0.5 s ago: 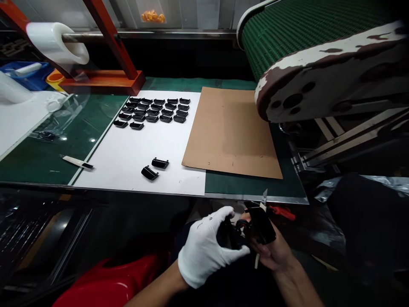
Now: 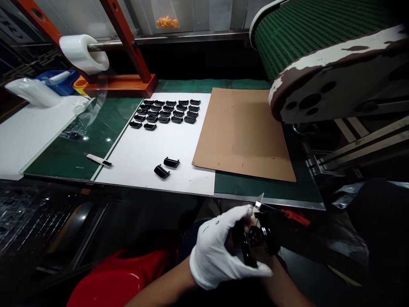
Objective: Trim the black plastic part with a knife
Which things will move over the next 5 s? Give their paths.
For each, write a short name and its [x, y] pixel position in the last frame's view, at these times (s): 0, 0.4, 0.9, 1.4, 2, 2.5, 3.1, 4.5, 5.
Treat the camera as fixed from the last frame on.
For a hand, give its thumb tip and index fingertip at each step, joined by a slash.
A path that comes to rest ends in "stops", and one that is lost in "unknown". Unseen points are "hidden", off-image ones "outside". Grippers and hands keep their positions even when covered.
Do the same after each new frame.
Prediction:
glossy black plastic part: [245, 246] [253, 242] [239, 235] [235, 242] [218, 158] stops
glossy black plastic part: [270, 230] [267, 232] [263, 235] [252, 243] [290, 192] [258, 205] [238, 215] [239, 230] [240, 213]
ring-shaped plastic sprue: [252, 232] [252, 233] [251, 234] [243, 236] [292, 213] [277, 212] [251, 215] [248, 229] [354, 226]
white-handled craft knife: [278, 236] [283, 235] [289, 234] [275, 244] [310, 217] [290, 214] [282, 228] [263, 227] [267, 227]
left hand: [277, 277]/[252, 211] [286, 277]/[258, 209] [258, 258]/[254, 235] [248, 259]/[243, 236] [225, 168]/[221, 155] [275, 244]/[284, 177] [246, 225]/[252, 191] [235, 230]/[243, 214] [261, 233]/[246, 190]

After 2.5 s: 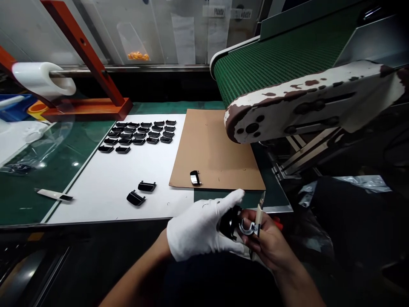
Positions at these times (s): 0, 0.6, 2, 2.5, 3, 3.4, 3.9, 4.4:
glossy black plastic part: [230, 222] [211, 238] [225, 252] [214, 239] [211, 261] [213, 265] [216, 263] [219, 259]
ring-shaped plastic sprue: [247, 226] [227, 233] [229, 248] [311, 226] hidden hidden hidden hidden
white-handled craft knife: [258, 226] [254, 241] [242, 243] [243, 243] [244, 243] [246, 243] [256, 239] [263, 238]
left hand: [247, 260]/[247, 192] [224, 244]/[224, 209] [218, 251]/[224, 231] [236, 251]/[220, 208] [246, 273]/[222, 214] [244, 274]/[225, 217] [249, 271]/[228, 219] [246, 266]/[229, 221]
right hand: [243, 219]/[243, 229] [229, 227]/[224, 229] [236, 241]/[238, 251] [326, 222]/[314, 224] [233, 291]/[249, 254] outside/[245, 249] [229, 296]/[246, 245] [231, 289]/[251, 246]

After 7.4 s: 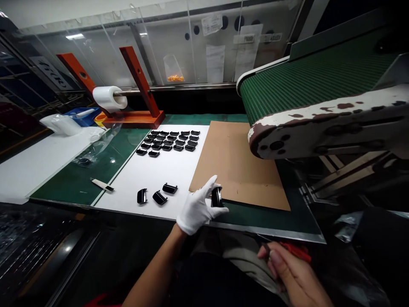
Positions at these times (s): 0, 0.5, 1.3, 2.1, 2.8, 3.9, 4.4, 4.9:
glossy black plastic part: [217, 197] [240, 246] [243, 249] [242, 244] [230, 234] [178, 219] [153, 250] [140, 268]
white-handled craft knife: hidden [279, 243] [287, 245] [291, 246] [267, 248] [249, 184] stops
red-handled screwdriver: [295, 251] [295, 251] [295, 251] [295, 251] [295, 251] [295, 251] [251, 283] outside
left hand: [226, 211]/[216, 176] [268, 279]/[240, 204] [269, 277]/[242, 210] [266, 269]/[239, 209] [253, 255]/[228, 199] [189, 226]/[179, 197] [169, 250]/[152, 223] [145, 257]/[143, 252]

